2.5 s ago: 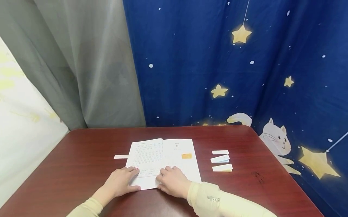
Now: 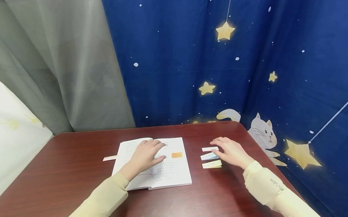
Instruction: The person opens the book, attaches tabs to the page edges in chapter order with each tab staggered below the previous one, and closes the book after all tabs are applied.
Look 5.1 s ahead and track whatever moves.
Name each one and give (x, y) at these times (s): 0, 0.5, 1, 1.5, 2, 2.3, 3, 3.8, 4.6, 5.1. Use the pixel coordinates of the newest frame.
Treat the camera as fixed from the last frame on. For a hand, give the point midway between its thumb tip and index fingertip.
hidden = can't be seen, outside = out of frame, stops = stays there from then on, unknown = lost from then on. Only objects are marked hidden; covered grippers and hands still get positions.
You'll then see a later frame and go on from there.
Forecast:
pad of blue sticky tabs: (209, 157) (209, 157) (209, 157) (209, 157) (210, 156) (210, 156) (210, 157) (211, 157) (205, 153) (195, 153)
left hand: (162, 151) (175, 150) (185, 151) (196, 153) (200, 156) (201, 157) (200, 158) (200, 159) (194, 155) (184, 155)
right hand: (209, 148) (212, 148) (212, 151) (212, 152) (212, 155) (210, 157) (209, 157) (209, 158) (203, 155) (194, 154)

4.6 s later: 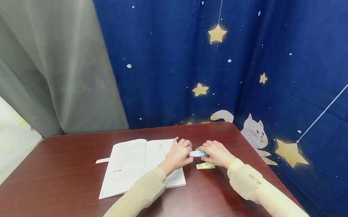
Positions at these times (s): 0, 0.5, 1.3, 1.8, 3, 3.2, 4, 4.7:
pad of blue sticky tabs: (198, 154) (189, 154) (175, 156) (174, 155) (174, 156) (174, 156) (175, 156) (182, 153)
single blue sticky tab: hidden hidden hidden hidden hidden hidden (176, 154) (186, 148)
left hand: (188, 156) (178, 156) (164, 158) (163, 157) (165, 157) (165, 158) (165, 157) (173, 153)
right hand: (197, 155) (188, 155) (179, 155) (179, 152) (181, 154) (180, 154) (181, 153) (194, 147)

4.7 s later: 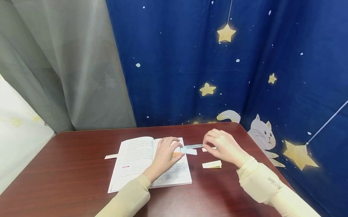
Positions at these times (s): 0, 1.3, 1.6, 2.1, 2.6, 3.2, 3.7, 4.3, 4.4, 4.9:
pad of blue sticky tabs: (189, 151) (210, 155) (212, 157) (213, 157) (208, 158) stops
single blue sticky tab: (194, 146) (220, 146) (219, 146) (219, 147) (216, 147) (205, 149) (193, 153) (191, 154) stops
left hand: (180, 151) (204, 154) (203, 157) (202, 158) (201, 153) (179, 150) (170, 153) (175, 156) (176, 156) (178, 157)
right hand: (201, 146) (228, 147) (228, 147) (227, 148) (224, 148) (211, 149) (198, 151) (197, 152) stops

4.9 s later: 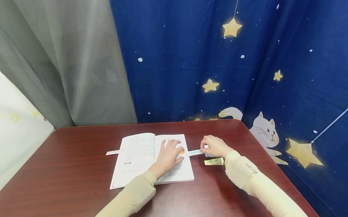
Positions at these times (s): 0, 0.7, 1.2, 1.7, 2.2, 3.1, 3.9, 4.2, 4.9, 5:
left hand: (180, 155) (182, 156) (183, 158) (184, 162) (185, 164) (185, 163) (186, 163) (187, 164) stops

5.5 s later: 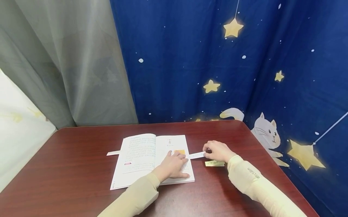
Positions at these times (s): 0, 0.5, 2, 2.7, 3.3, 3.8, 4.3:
single blue sticky tab: (196, 156) (198, 155) (198, 155) (198, 155) (197, 151) (189, 135) (158, 126)
left hand: (185, 169) (173, 164) (159, 177) (163, 178) (165, 179) (160, 172) (149, 171)
right hand: (201, 154) (201, 151) (185, 179) (185, 177) (183, 173) (181, 161) (184, 167)

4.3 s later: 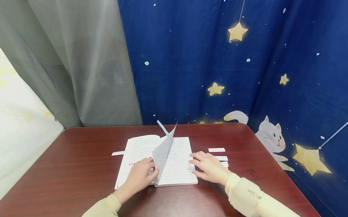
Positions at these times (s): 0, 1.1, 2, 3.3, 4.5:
single blue sticky tab: (163, 127) (120, 145) (125, 156) (119, 161) (119, 161)
left hand: (152, 171) (123, 175) (135, 173) (165, 178) (153, 166)
right hand: (188, 168) (188, 178) stops

